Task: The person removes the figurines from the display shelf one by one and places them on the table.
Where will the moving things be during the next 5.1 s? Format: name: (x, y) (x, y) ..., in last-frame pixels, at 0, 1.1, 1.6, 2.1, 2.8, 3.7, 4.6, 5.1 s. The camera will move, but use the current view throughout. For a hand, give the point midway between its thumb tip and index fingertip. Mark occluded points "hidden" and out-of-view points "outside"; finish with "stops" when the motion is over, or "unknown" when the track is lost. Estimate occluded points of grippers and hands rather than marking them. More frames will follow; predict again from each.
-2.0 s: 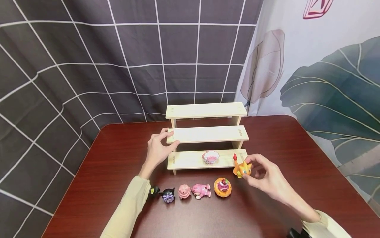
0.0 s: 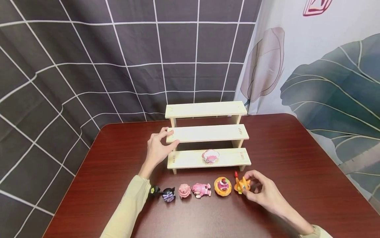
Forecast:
white and pink figurine: (210, 156) (210, 156) (210, 156) (210, 156) (210, 156) (211, 156) (214, 156) (222, 157)
right hand: (246, 187) (245, 189) (250, 178) (240, 162) (223, 155) (215, 155) (217, 156) (225, 157)

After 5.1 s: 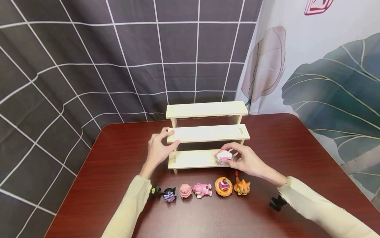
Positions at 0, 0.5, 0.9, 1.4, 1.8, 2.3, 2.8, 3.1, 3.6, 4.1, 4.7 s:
white and pink figurine: (223, 157) (235, 159) (244, 161) (253, 165) (258, 169) (259, 174) (259, 177) stops
right hand: (226, 158) (238, 160) (247, 162) (256, 167) (261, 170) (261, 175) (261, 179) (260, 180) (260, 181) (260, 181) (270, 168)

